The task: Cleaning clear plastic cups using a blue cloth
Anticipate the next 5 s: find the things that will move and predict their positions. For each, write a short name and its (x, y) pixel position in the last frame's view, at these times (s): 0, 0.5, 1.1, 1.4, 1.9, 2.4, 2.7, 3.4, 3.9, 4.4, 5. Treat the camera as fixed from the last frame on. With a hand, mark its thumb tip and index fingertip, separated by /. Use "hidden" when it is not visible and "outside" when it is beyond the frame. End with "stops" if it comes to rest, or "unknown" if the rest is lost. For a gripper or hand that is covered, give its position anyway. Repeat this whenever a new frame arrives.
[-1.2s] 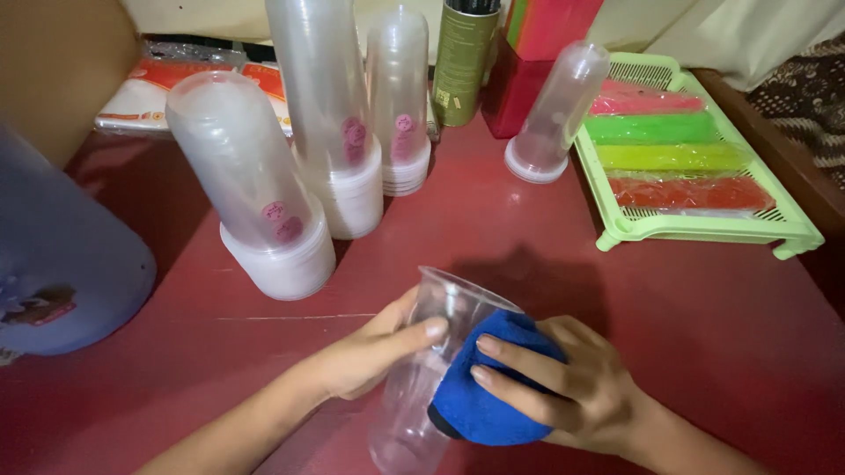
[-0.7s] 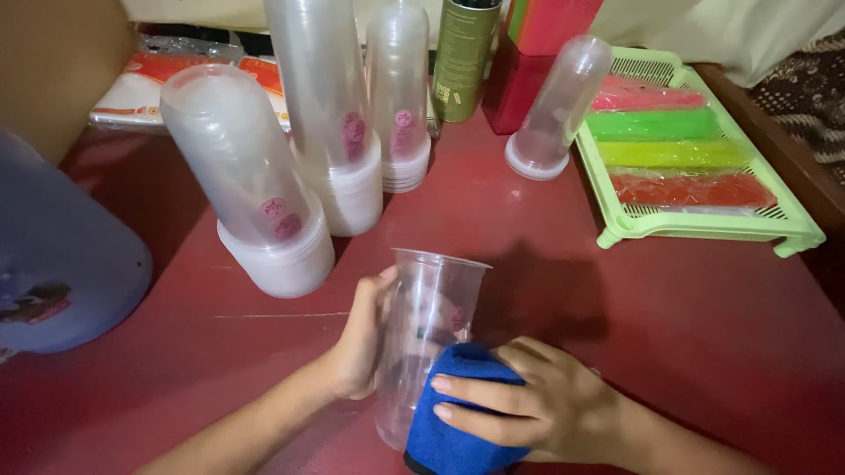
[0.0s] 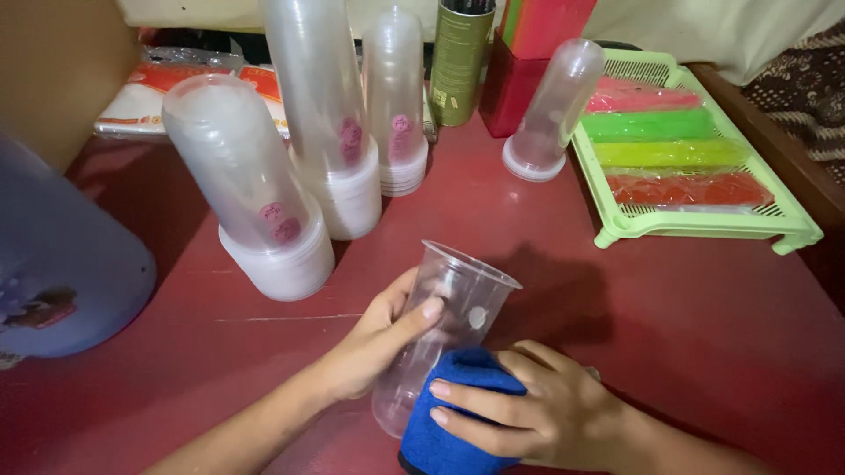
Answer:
clear plastic cup with pink sticker: (438, 338) (449, 331) (441, 317) (448, 311) (457, 300) (449, 301) (459, 328) (443, 359) (439, 360) (447, 361) (438, 350)
blue cloth with black trim: (459, 414) (460, 418) (454, 414) (460, 400) (464, 393) (474, 422) (568, 310) (528, 332) stops
left hand: (436, 302)/(459, 271) (433, 307)/(446, 250) (406, 282)/(447, 262) (434, 297)/(446, 254) (436, 298)/(421, 222) (444, 306)/(434, 243) (451, 322)/(454, 273) (420, 293)/(469, 302) (425, 290)/(462, 295) (446, 319)/(448, 295) (442, 309)/(448, 286)
right hand: (468, 423)/(438, 415) (465, 436)/(434, 424) (460, 417)/(434, 412) (459, 404)/(437, 398) (461, 398)/(440, 388) (500, 459)/(455, 414) (572, 291)/(583, 243) (552, 311)/(542, 256) (541, 320)/(534, 261) stops

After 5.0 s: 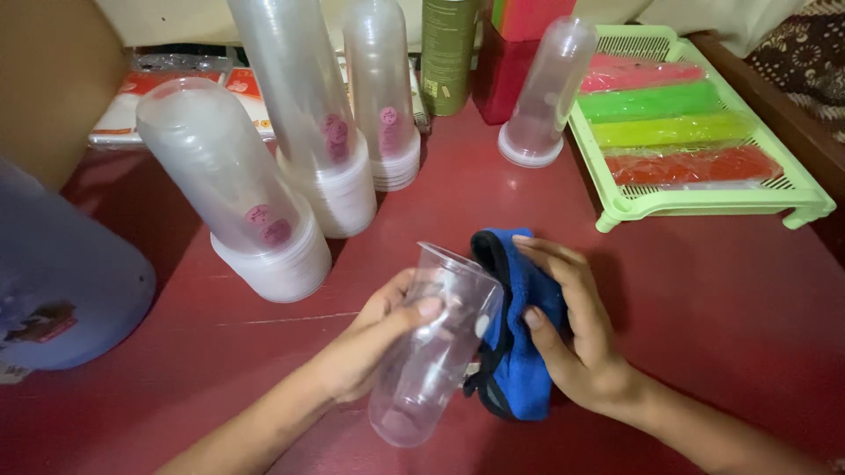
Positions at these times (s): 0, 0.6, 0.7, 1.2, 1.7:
clear plastic cup with pink sticker: (433, 346) (435, 354) (431, 351) (407, 344) (398, 294)
blue cloth with black trim: (515, 325) (516, 320) (510, 324) (513, 325) (463, 394)
left hand: (434, 304)/(442, 280) (415, 288)/(454, 282) (414, 289)/(453, 284) (378, 259)/(459, 291) (336, 244)/(399, 274)
right hand: (532, 308)/(525, 248) (528, 302)/(526, 246) (524, 304)/(522, 248) (509, 287)/(503, 250) (469, 420)/(452, 420)

